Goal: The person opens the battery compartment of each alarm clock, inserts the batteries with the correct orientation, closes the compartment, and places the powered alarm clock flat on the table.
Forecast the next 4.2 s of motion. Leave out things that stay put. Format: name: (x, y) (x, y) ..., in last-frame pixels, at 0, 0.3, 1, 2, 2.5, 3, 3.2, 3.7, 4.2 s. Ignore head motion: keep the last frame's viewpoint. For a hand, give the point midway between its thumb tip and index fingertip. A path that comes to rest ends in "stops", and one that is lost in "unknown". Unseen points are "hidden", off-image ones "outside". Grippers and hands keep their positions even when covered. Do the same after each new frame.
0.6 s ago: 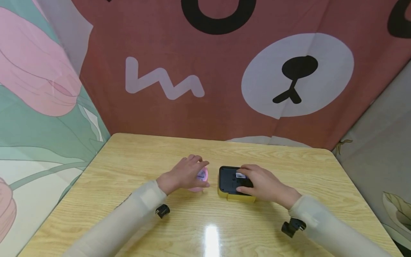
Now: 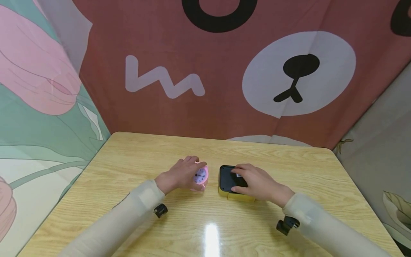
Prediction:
left hand: (207, 177) (207, 180) (206, 177) (204, 175) (200, 175) stops

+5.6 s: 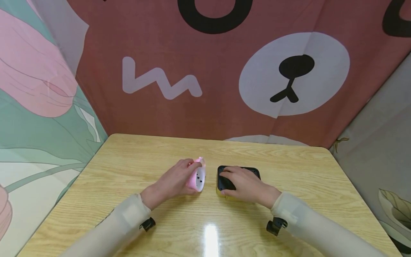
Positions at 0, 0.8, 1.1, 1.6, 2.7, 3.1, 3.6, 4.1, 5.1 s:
right hand: (222, 184) (218, 183) (217, 183) (211, 183) (210, 183) (211, 183) (209, 175) (209, 176) (199, 181)

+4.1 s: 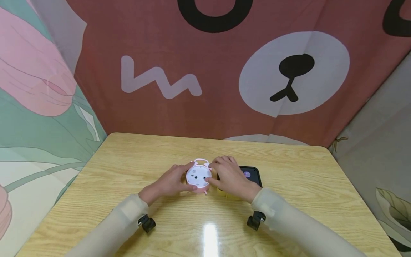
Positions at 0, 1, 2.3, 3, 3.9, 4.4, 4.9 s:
right hand: (208, 175) (199, 180) (200, 183) (204, 186) (202, 183) stops

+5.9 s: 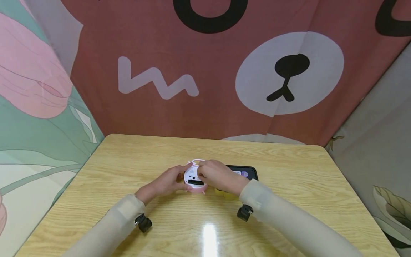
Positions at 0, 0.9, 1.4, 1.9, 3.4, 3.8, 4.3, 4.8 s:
small white battery cover: (195, 178) (199, 179) (199, 186) (202, 191) (205, 218) (206, 220) (210, 220) (210, 220)
right hand: (201, 179) (206, 183) (207, 188) (208, 192) (215, 216) (214, 219) (212, 222) (209, 188)

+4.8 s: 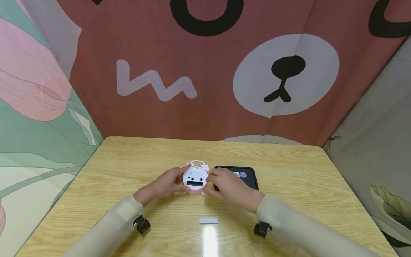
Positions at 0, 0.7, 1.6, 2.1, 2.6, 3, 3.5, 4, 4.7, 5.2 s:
black and copper battery: hidden hidden hidden hidden (168, 181) (168, 181) (168, 179) (168, 176) (170, 175) (172, 169)
left hand: (192, 176) (193, 177) (192, 177) (189, 175) (179, 167) (175, 166) (171, 175) (171, 179) (171, 179) (173, 171)
right hand: (207, 189) (205, 178) (205, 180) (208, 183) (208, 183) (209, 183) (209, 183) (210, 184) (207, 182) (205, 178)

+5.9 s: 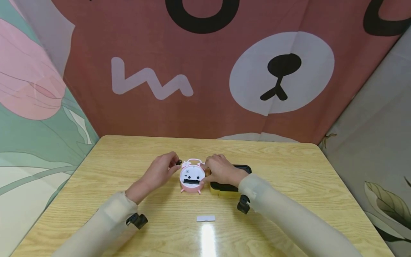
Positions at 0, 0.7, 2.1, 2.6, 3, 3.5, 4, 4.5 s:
black and copper battery: (179, 163) (189, 169) (192, 175) (194, 177) (195, 180) stops
left hand: (180, 166) (192, 173) (194, 180) (194, 181) (193, 179) (193, 180) (195, 181) (196, 183)

